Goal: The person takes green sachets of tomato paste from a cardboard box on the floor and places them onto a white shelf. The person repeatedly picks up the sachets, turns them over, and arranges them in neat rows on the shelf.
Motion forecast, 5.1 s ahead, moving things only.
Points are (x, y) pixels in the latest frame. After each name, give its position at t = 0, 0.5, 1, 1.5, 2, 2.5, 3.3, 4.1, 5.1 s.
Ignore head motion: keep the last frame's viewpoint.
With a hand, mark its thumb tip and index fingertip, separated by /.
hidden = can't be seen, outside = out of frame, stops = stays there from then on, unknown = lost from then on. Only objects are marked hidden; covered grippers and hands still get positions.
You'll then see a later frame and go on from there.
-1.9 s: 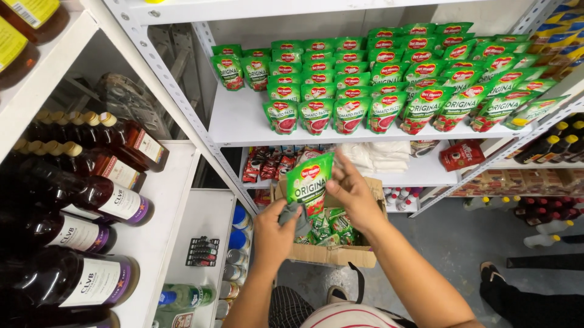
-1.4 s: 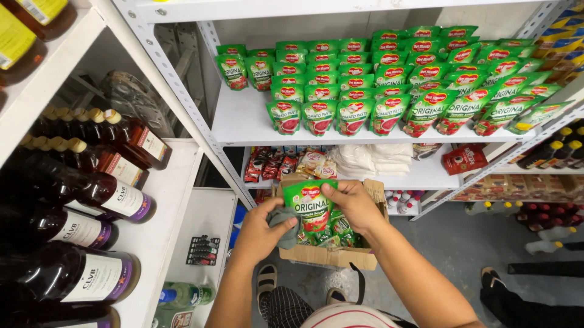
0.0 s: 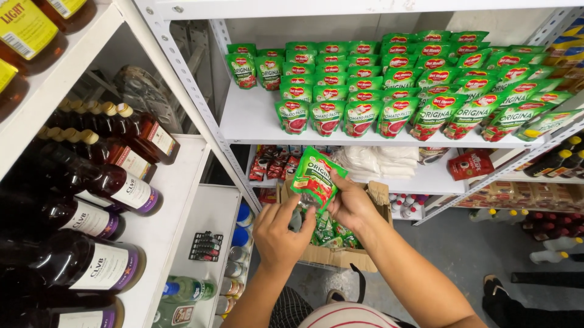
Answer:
green tomato sauce sachet: (316, 179) (319, 176) (305, 207) (283, 181) (236, 106) (262, 78) (264, 67) (259, 73) (259, 73)
gray wiping cloth: (297, 219) (280, 221) (276, 213) (262, 192) (239, 125) (263, 89) (272, 98) (256, 116) hidden
left hand: (309, 208)/(298, 195) (296, 214)/(282, 202) (286, 199)/(284, 191) (273, 178)/(272, 174) (236, 109)/(237, 109) (258, 75)/(260, 74) (276, 90)/(264, 80) (260, 110)/(247, 102) (314, 233)/(314, 233)
right hand: (335, 169)/(324, 169) (338, 165)/(328, 165) (318, 193)/(312, 201) (304, 180)/(300, 181) (289, 124)/(284, 123) (288, 122)/(283, 120) (290, 145)/(285, 144) (318, 172)/(312, 171) (361, 219)/(357, 222)

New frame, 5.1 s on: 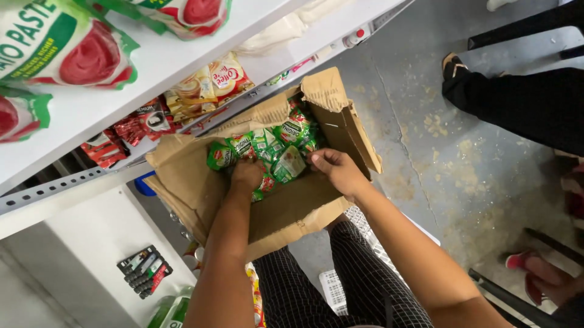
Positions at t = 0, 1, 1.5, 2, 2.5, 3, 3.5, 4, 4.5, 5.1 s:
green tomato sauce sachet: hidden (243, 261) (213, 298) outside outside (213, 304) (207, 317) outside (193, 317) outside
left hand: (258, 167)/(258, 164) outside/(130, 319) outside outside outside outside outside outside outside outside
right hand: (313, 157)/(308, 160) (242, 278)/(224, 255) (222, 281)/(195, 279) (274, 302)/(163, 293) (235, 322)/(165, 267) (238, 278)/(174, 225) (250, 296)/(155, 230) outside/(118, 277) outside/(142, 265) outside

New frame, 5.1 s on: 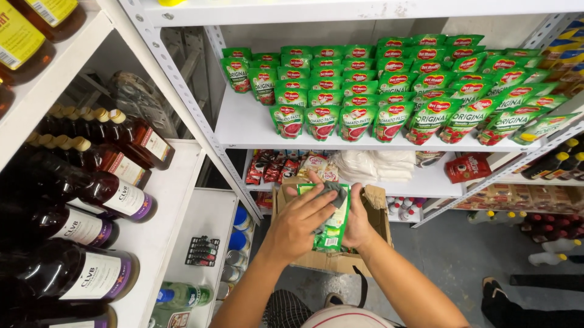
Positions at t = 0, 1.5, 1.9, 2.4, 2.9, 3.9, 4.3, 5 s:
green tomato sauce sachet: (328, 217) (339, 188) (327, 188) (309, 202) (304, 214) (264, 165) (245, 132) (244, 99)
gray wiping cloth: (334, 194) (306, 229) (302, 229) (288, 230) (273, 230) (239, 173) (240, 157) (255, 117)
left hand: (318, 224)/(333, 206) (326, 222)/(304, 199) (317, 219)/(307, 193) (295, 205)/(295, 202) (289, 208)/(285, 201) (248, 154)/(246, 152) (242, 146)/(231, 134) (244, 113)/(227, 105)
right hand: (364, 181)/(310, 171) (388, 184)/(353, 147) (340, 189)/(355, 150) (320, 190)/(323, 157) (310, 207)/(304, 204) (280, 159)/(274, 164) (260, 126)/(256, 131) (254, 98)/(253, 98)

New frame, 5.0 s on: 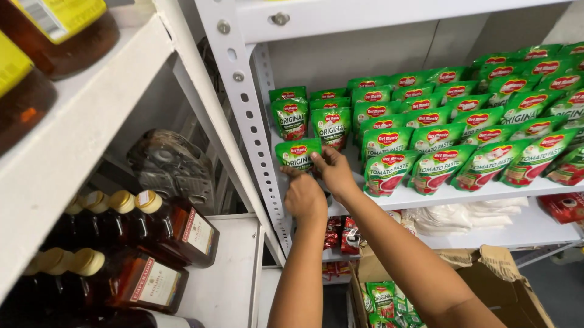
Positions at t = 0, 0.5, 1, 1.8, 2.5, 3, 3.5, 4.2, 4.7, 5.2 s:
green tomato sauce sachet: (299, 158) (293, 135) (292, 127) (289, 144) stops
green tomato sauce sachet: hidden hidden hidden hidden hidden hidden (469, 323) (446, 274) (416, 262) (432, 241)
gray wiping cloth: (317, 179) (313, 162) (311, 162) (313, 190) (399, 321) outside outside (439, 254) (427, 230) (386, 286)
left hand: (302, 175)/(278, 169) (295, 151)/(274, 148) (297, 143)/(281, 144) (309, 175)/(289, 178) (395, 305)/(394, 303) (381, 327)/(380, 327) (468, 323)/(465, 317) (451, 295)/(448, 251) (468, 276)/(439, 220) (394, 318)/(397, 291)
right hand: (311, 155)/(308, 154) (308, 144)/(315, 124) (318, 157)/(322, 141) (337, 209)/(336, 194) (452, 310)/(451, 307) (452, 313)/(449, 306) outside/(444, 314) (471, 260)/(423, 258) (430, 241)/(387, 240) (484, 210)/(438, 189)

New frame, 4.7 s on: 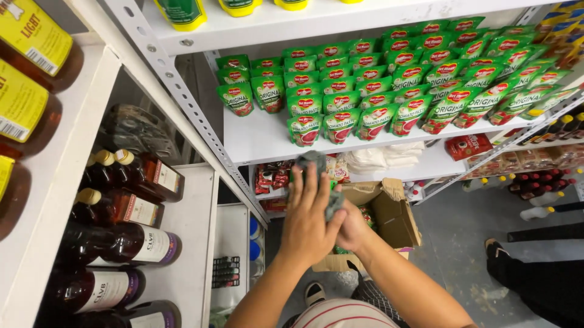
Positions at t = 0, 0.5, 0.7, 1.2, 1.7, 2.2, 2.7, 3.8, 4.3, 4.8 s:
green tomato sauce sachet: (330, 202) (333, 186) (328, 195) (334, 200) (322, 186) (307, 202) (335, 196) (327, 195) (325, 195) (306, 209)
gray wiping cloth: (316, 178) (294, 219) (287, 184) (294, 219) (304, 218) (334, 197) (273, 214) (296, 230) (317, 248) (286, 246)
left hand: (341, 209)/(322, 170) (298, 240)/(301, 222) (288, 206)/(286, 184) (294, 221)/(296, 208) (305, 229)/(308, 218) (337, 237)/(344, 208) (259, 215)/(263, 196) (317, 231)/(291, 203) (326, 237)/(311, 201) (286, 227)/(290, 216)
right hand: (341, 186)/(312, 187) (368, 162)/(343, 146) (360, 169)/(333, 155) (367, 171)/(336, 163) (333, 191)/(325, 173) (352, 188)/(314, 179) (375, 175)/(340, 157) (375, 174)/(345, 148) (345, 198)/(347, 154) (323, 196)/(317, 185)

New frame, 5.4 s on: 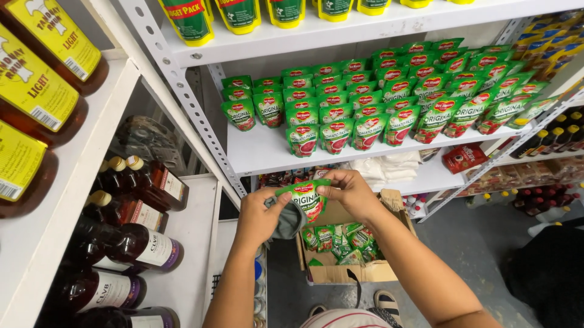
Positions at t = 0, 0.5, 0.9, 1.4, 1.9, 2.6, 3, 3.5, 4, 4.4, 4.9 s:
green tomato sauce sachet: (306, 200) (289, 186) (270, 165) (266, 123) (272, 112) (272, 110) (272, 114) (272, 114) hidden hidden hidden
gray wiping cloth: (287, 219) (272, 210) (264, 187) (265, 139) (273, 130) (281, 141) (277, 148) (333, 230) (333, 263) hidden hidden
left hand: (289, 193)/(286, 189) (276, 185)/(277, 185) (256, 162)/(259, 169) (252, 122)/(255, 124) (267, 116)/(264, 114) (283, 132)/(264, 127) (279, 140)/(260, 135) (340, 218)/(336, 211) (336, 246)/(334, 247) (333, 243)/(329, 246) (346, 226)/(344, 229)
right hand: (318, 188)/(320, 189) (306, 176)/(302, 177) (287, 157)/(285, 163) (294, 154)/(291, 152) (296, 167)/(293, 169) (303, 180)/(300, 182) (313, 184)/(309, 185) (359, 209)/(357, 210) (369, 225)/(371, 227) (371, 224)/(373, 227) (365, 219)/(362, 230)

